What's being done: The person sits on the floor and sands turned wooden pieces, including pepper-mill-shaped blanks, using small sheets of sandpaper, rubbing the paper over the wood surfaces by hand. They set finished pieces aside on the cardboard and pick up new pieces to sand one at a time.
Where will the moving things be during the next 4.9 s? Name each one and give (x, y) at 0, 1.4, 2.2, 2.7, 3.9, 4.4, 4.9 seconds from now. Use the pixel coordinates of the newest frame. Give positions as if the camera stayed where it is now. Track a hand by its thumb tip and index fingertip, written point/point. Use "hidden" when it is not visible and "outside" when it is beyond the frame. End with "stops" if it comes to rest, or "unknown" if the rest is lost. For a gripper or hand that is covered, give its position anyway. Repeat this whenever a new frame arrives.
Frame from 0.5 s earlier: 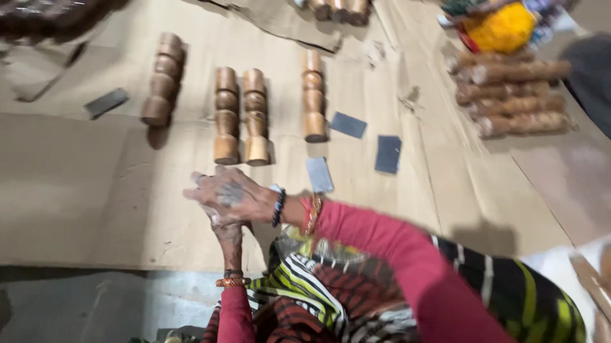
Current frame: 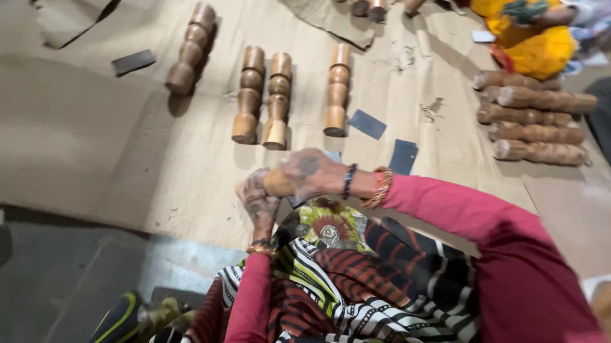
turned wooden pepper-mill blank: (278, 183) (293, 208) (271, 224) (256, 222) (237, 225) (233, 224) (245, 213)
small grey sandpaper sheet: hidden (295, 185) (294, 190) (267, 203) (237, 200) (240, 199) hidden
left hand: (283, 190)/(267, 171) (278, 206)/(303, 202) (272, 252)/(258, 239) (252, 257)/(241, 248) (201, 236)/(189, 237) (185, 233)/(177, 238) (229, 211)/(220, 208)
right hand: (290, 190)/(276, 171) (320, 234)/(311, 247) (288, 188)/(296, 177) (265, 208)/(268, 195) (233, 207)/(228, 189) (242, 213)/(228, 203) (266, 228)/(241, 207)

